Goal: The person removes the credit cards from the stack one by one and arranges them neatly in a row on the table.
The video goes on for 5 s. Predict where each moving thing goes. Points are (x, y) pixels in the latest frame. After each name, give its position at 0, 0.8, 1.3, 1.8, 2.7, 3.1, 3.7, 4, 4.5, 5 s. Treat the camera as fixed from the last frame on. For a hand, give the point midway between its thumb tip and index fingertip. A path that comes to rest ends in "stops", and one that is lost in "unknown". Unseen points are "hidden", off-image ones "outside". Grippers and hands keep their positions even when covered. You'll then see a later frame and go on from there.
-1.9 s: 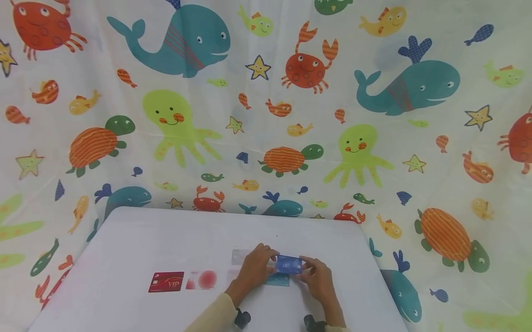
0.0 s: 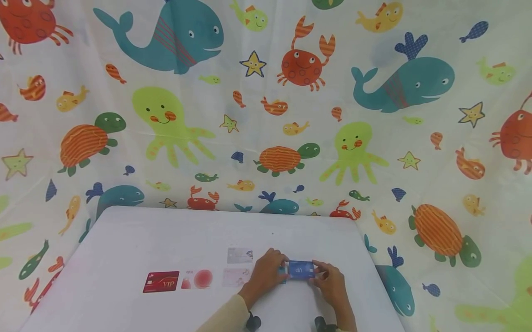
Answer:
left hand: (286, 270) (288, 272) (288, 274) (288, 275) (280, 266) (273, 262) (265, 258) (261, 256) (252, 255) (242, 253)
right hand: (308, 272) (312, 274) (312, 276) (313, 277) (300, 268) (292, 265) (282, 261) (277, 259) (266, 256) (258, 255)

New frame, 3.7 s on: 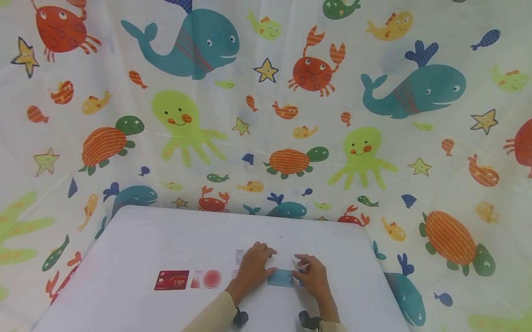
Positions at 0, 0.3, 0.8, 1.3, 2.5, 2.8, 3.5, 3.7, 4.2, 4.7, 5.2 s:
silvery white credit card: (243, 255) (243, 255) (243, 255) (243, 255) (252, 255) (252, 255) (251, 254) (251, 254) (251, 254) (253, 253) (257, 251)
left hand: (273, 261) (269, 259) (260, 257) (250, 255) (239, 255) (239, 254) (239, 255) (239, 256) (239, 255) stops
right hand: (289, 264) (285, 262) (274, 258) (266, 257) (256, 257) (256, 257) (254, 255) (254, 255) (254, 256) (255, 254) (259, 254)

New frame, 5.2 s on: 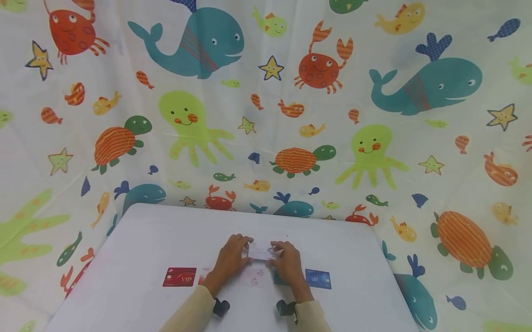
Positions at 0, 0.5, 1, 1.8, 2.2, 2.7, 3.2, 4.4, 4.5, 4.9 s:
silvery white credit card: (261, 250) (265, 250) (269, 251) (276, 252) (280, 253) (285, 255) (290, 255) (300, 258) (302, 259) (305, 260)
left hand: (248, 250) (250, 249) (254, 250) (261, 251) (265, 252) (270, 254) (274, 254) (285, 256) stops
right hand: (265, 252) (269, 253) (274, 253) (281, 253) (285, 255) (291, 256) (296, 257) (309, 261) (310, 261) (314, 263)

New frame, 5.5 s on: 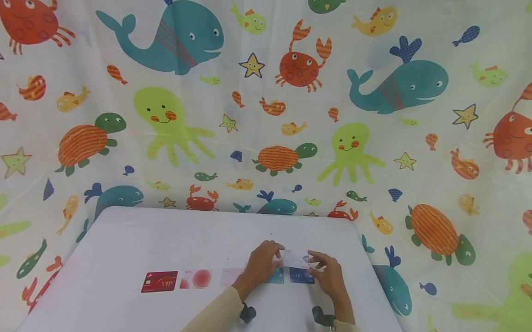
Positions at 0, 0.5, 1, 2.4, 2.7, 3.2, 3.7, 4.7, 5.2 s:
silvery white credit card: (296, 258) (302, 261) (307, 262) (319, 268) (322, 269) (326, 272) (330, 274) stops
left hand: (279, 256) (286, 258) (290, 259) (303, 266) (306, 267) (311, 269) (314, 271) stops
right hand: (304, 262) (310, 263) (315, 265) (327, 271) (330, 273) (335, 275) (337, 277) stops

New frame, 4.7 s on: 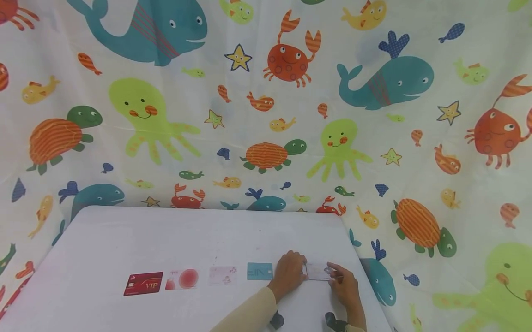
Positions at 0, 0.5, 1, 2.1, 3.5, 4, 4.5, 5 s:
left hand: (303, 271) (303, 270) (303, 265) (292, 256) (279, 254) (272, 255) (263, 253) (254, 253)
right hand: (326, 274) (326, 274) (328, 269) (306, 253) (290, 253) (285, 252) (280, 253) (275, 254)

